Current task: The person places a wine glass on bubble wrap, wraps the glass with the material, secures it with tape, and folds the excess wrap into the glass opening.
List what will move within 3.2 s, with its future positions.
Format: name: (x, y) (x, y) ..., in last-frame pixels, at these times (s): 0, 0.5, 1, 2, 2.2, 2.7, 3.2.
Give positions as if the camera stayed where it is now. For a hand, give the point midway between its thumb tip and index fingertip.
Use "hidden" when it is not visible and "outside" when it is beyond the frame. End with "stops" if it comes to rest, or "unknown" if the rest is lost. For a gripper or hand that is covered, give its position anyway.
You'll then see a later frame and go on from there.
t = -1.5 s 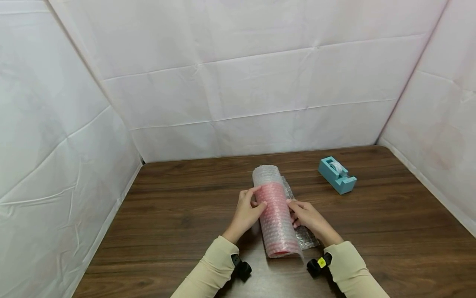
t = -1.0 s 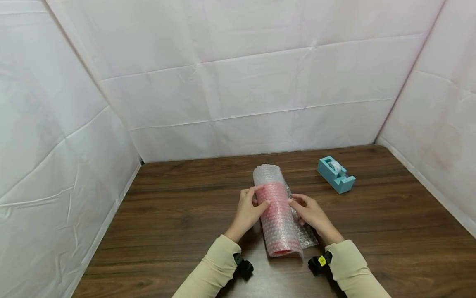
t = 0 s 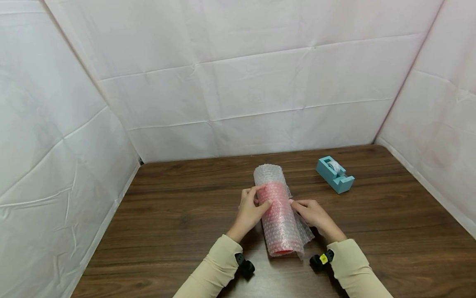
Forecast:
red wine glass: (277, 217) (276, 217) (274, 217) (267, 218) (266, 218) (262, 223) (260, 224)
clear bubble wrap sheet: (278, 211) (277, 211) (275, 211) (267, 211) (266, 212) (261, 216) (259, 218)
left hand: (270, 192) (266, 193) (262, 194) (252, 192) (251, 193) (249, 197) (249, 201)
right hand: (290, 202) (290, 205) (288, 204) (277, 193) (274, 193) (267, 197) (262, 201)

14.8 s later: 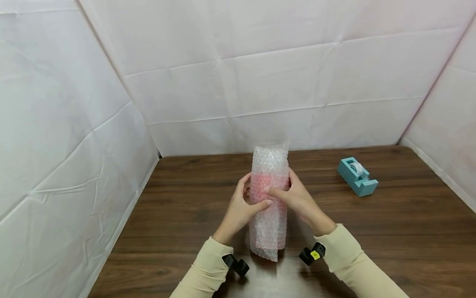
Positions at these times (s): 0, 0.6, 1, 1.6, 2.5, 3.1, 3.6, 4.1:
red wine glass: (269, 209) (269, 199) (270, 198) (271, 200) (270, 200) (270, 202) stops
clear bubble wrap sheet: (269, 202) (270, 188) (272, 188) (273, 190) (270, 189) (270, 194) (271, 200) (272, 201)
left hand: (262, 184) (263, 186) (265, 189) (265, 191) (264, 190) (265, 192) stops
right hand: (274, 175) (272, 180) (275, 183) (276, 185) (286, 187) (279, 194) (283, 200) (284, 197)

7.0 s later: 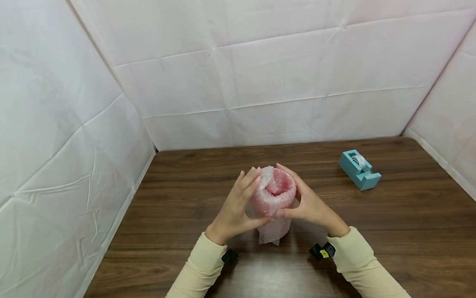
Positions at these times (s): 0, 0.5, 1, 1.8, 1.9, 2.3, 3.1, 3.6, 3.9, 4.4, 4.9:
red wine glass: (274, 204) (274, 207) (275, 208) (274, 208) (275, 207) (275, 204) (275, 200) (269, 195) (267, 194) (264, 186) (262, 172)
clear bubble wrap sheet: (274, 204) (274, 208) (275, 210) (274, 210) (275, 209) (275, 206) (275, 202) (269, 197) (267, 195) (264, 188) (262, 173)
left hand: (267, 198) (273, 206) (269, 211) (271, 210) (271, 207) (268, 193) (269, 192) (264, 187) (262, 185) (259, 179) (255, 167)
right hand: (278, 186) (275, 189) (273, 192) (274, 191) (274, 190) (278, 186) (281, 179) (280, 180) (279, 180) (277, 175) (275, 163)

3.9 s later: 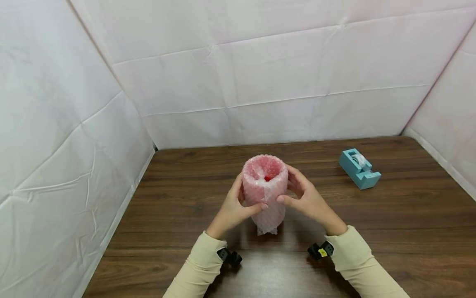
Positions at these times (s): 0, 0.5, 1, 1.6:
red wine glass: (266, 193) (264, 185) (262, 171) (261, 163)
clear bubble wrap sheet: (266, 195) (264, 187) (262, 172) (261, 165)
left hand: (262, 184) (259, 178) (255, 166) (254, 159)
right hand: (278, 179) (277, 174) (275, 162) (273, 156)

